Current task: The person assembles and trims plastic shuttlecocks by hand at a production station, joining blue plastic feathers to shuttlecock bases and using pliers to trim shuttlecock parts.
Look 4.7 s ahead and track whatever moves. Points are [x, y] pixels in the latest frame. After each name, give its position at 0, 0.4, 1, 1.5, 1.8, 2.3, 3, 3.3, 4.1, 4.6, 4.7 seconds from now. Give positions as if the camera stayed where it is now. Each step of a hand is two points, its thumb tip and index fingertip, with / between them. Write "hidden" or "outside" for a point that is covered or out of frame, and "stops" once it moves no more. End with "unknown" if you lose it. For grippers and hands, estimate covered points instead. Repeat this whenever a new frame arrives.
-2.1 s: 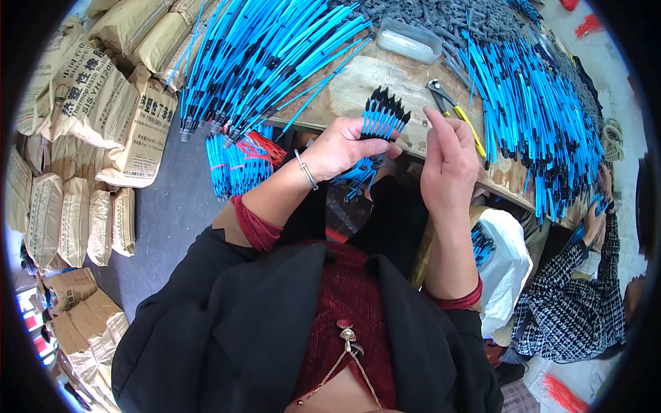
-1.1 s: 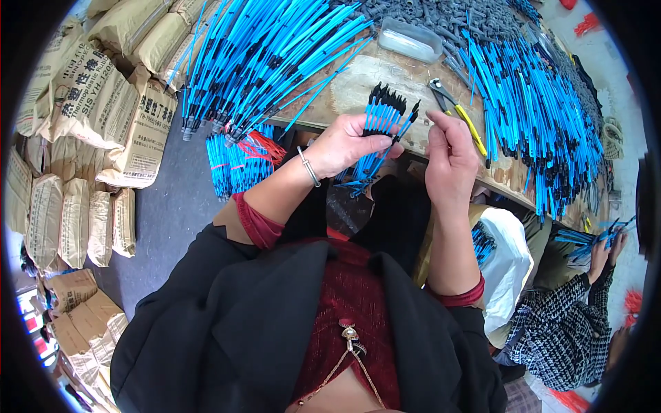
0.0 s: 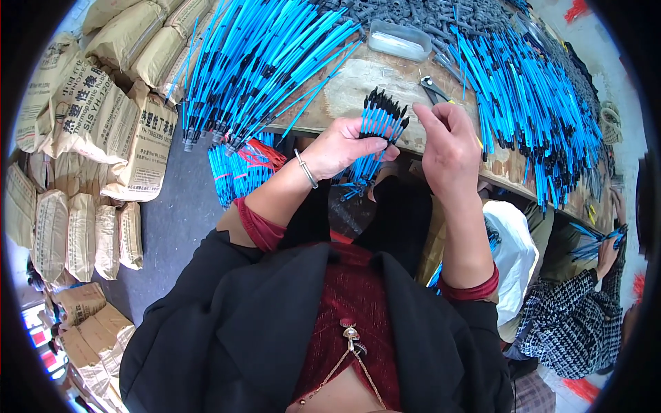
bundle of blue ribs with black tips: [377, 132] [384, 132] [385, 130] [388, 135] [388, 137] [387, 136] [368, 142] [364, 122] [376, 140] stops
thin metal wire: hidden hidden hidden hidden hidden hidden [378, 136] [375, 108] [385, 131] stops
thin metal wire: hidden hidden hidden hidden hidden hidden hidden hidden [430, 134] [428, 119] [428, 118]
left hand: [384, 143]/[395, 133] [392, 143]/[401, 135] [393, 140]/[402, 135] [395, 144]/[405, 139] [393, 145]/[404, 140] [394, 147]/[404, 144] [376, 151]/[385, 150] [375, 135]/[383, 131] [388, 153]/[399, 145] unknown
right hand: [433, 127]/[420, 106] [439, 127]/[427, 107] [431, 118]/[421, 103] [432, 118]/[424, 106] [433, 117]/[424, 105] [426, 119]/[417, 104] [415, 35]/[414, 32] [389, 29]/[391, 27] [441, 146]/[438, 132] [444, 136]/[440, 120] [443, 136]/[439, 121]

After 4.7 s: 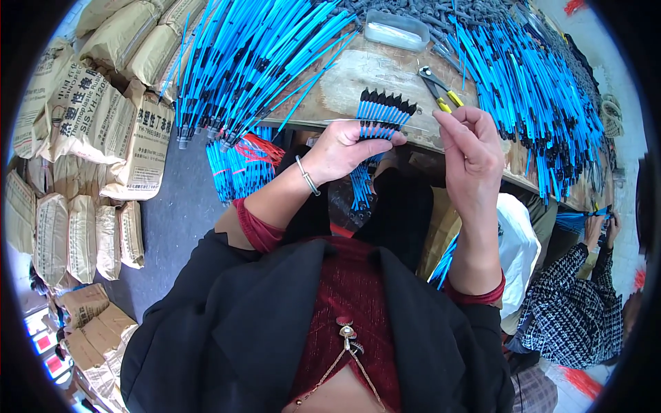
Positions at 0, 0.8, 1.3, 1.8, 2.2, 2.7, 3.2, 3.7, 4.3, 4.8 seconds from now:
bundle of blue ribs with black tips: [377, 133] [380, 133] [376, 133] [378, 135] [375, 135] [381, 132] [387, 134] [385, 145] [395, 133] [388, 140]
thin metal wire: [428, 110] [429, 115] [419, 112] [416, 110] [410, 110] [414, 106] [407, 107] [396, 113] hidden hidden
right hand: [444, 129]/[439, 114] [447, 133]/[440, 117] [437, 131]/[429, 113] [434, 124]/[427, 110] [427, 117]/[423, 106] [428, 116]/[424, 102] [422, 123]/[420, 100] [413, 128]/[409, 105] [512, 256]/[538, 248] outside

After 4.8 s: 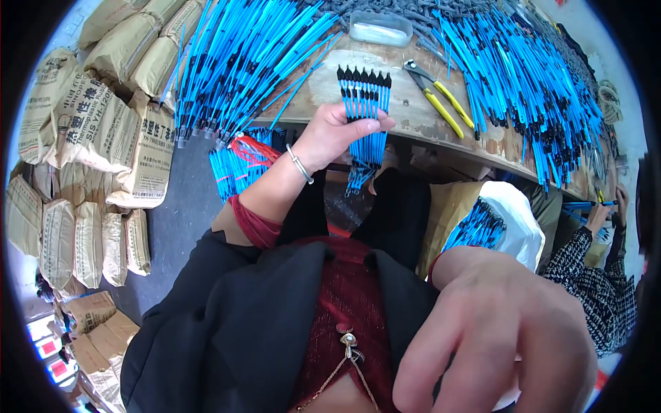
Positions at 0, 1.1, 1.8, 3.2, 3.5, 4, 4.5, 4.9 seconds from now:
bundle of blue ribs with black tips: [366, 118] [351, 144] [357, 161] [349, 159] [347, 158] [328, 149] [327, 144] [328, 140]
thin metal wire: hidden [335, 209] [349, 214] [337, 204] [336, 204] [320, 179] [319, 174] [321, 172]
thin metal wire: hidden [365, 173] [379, 178] [371, 172] [369, 173] [347, 153] [348, 151] [350, 148]
thin metal wire: hidden hidden [400, 52] [403, 108] [393, 103] [378, 93] [366, 86] [359, 83]
left hand: [374, 124]/[385, 116] [346, 172]/[365, 157] [344, 181]/[349, 176] [339, 179]/[358, 167] [339, 180]/[354, 169] [334, 172]/[347, 161] [330, 167]/[345, 158] [329, 166]/[347, 156]
right hand: [481, 412]/outside [388, 8]/[387, 5] [392, 27]/[392, 25] [418, 115]/[409, 105] [411, 110]/[400, 102] [395, 97]/[384, 90] [381, 87]/[372, 83] [374, 85]/[368, 80]

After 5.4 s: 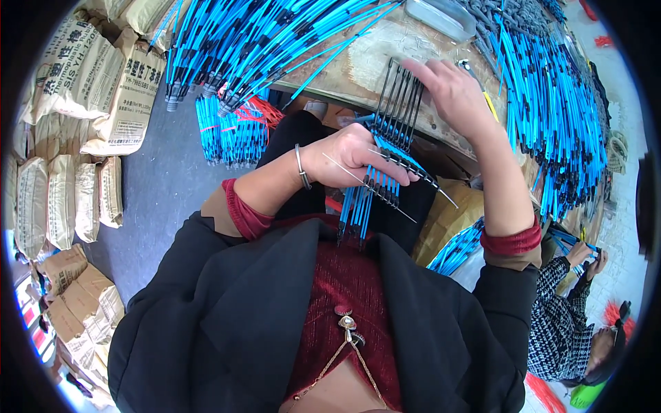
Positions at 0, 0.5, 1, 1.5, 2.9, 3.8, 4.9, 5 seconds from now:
bundle of blue ribs with black tips: [386, 150] [389, 151] [388, 144] [387, 145] [375, 205] [371, 204] [382, 198] [395, 195]
thin metal wire: [370, 187] [372, 186] [370, 177] [373, 172] [383, 170] [399, 178] [404, 172] [413, 167]
thin metal wire: [415, 170] [418, 168] [417, 162] [421, 157] [391, 169] [399, 167] [420, 175] [423, 165]
left hand: [372, 177]/[409, 181] [374, 173]/[409, 182] [378, 167]/[409, 174] [377, 173]/[407, 177] [375, 223]/[381, 207] [383, 183]/[393, 171] [385, 163]/[390, 150] [425, 128]/[432, 96]
right hand: [434, 83]/[416, 66] [444, 92]/[424, 80] [441, 81]/[422, 74] [428, 86]/[407, 74] [357, 202]/[390, 183] [363, 193]/[383, 179] [379, 188]/[396, 178] [386, 184]/[401, 175]

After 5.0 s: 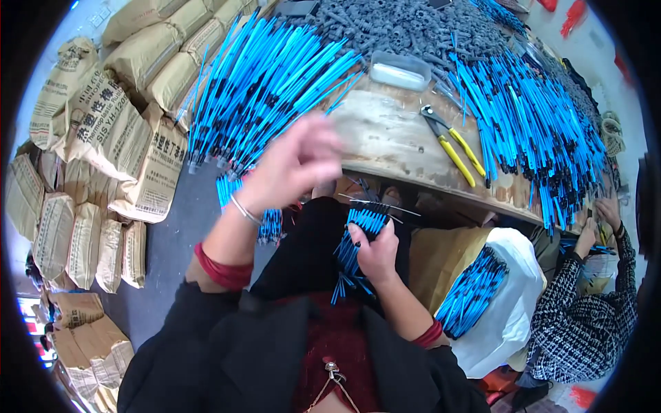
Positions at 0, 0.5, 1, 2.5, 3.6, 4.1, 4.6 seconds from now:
bundle of blue ribs with black tips: [360, 234] [390, 217] [357, 259] [332, 262] [329, 253] [326, 255] [325, 256]
thin metal wire: [372, 208] [396, 194] [368, 230] [347, 231] [344, 223] [337, 223] [335, 226]
thin metal wire: [380, 203] [402, 190] [376, 224] [354, 225] [346, 220] [336, 219] [336, 223]
gray plastic base: hidden hidden [352, 137] [315, 221] [317, 209] [310, 211] [305, 216]
left hand: [336, 161]/[339, 137] [399, 31]/[409, 26] [361, 107]/[374, 103] [305, 221]/[320, 200] [314, 237]/[316, 198] [312, 232]/[310, 199] [309, 234]/[304, 201]
right hand: [350, 226]/[363, 217] [381, 205]/[392, 201] [351, 246]/[361, 241] [325, 251]/[340, 241] [319, 243]/[338, 230] [315, 246]/[334, 233] [313, 249]/[331, 237]

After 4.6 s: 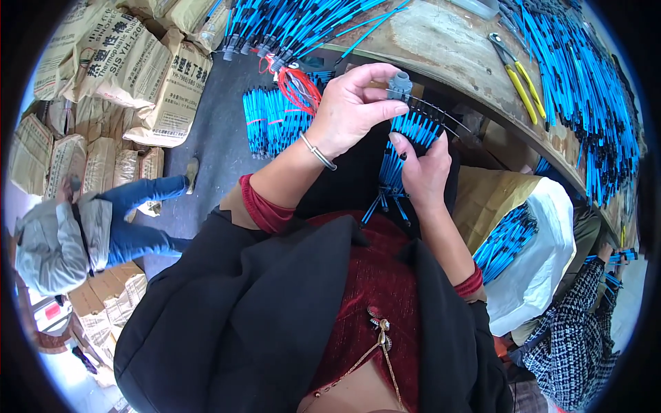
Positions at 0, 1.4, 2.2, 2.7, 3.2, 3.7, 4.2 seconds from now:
bundle of blue ribs with black tips: [406, 146] [404, 150] [407, 163] [421, 160] [412, 143] [391, 142] [392, 153]
thin metal wire: [423, 112] [425, 105] [431, 123] [451, 122] [437, 111] [411, 90] [399, 95]
thin metal wire: [431, 105] [427, 90] [433, 103] [455, 104] [445, 93] [405, 76] [398, 87]
gray plastic base: [400, 87] [399, 95] [406, 118] [431, 110] [416, 90] [383, 84] [379, 98]
left hand: [402, 108]/[399, 71] [391, 110]/[401, 80] [396, 127]/[413, 105] [423, 118]/[435, 101] [422, 108]/[407, 79] [390, 103]/[383, 74] [384, 113]/[387, 90]
right hand: [395, 134]/[416, 125] [405, 126]/[408, 118] [407, 140]/[402, 133] [424, 135]/[411, 128] [418, 126]/[422, 124] [392, 117]/[398, 118] [391, 124]/[391, 130]

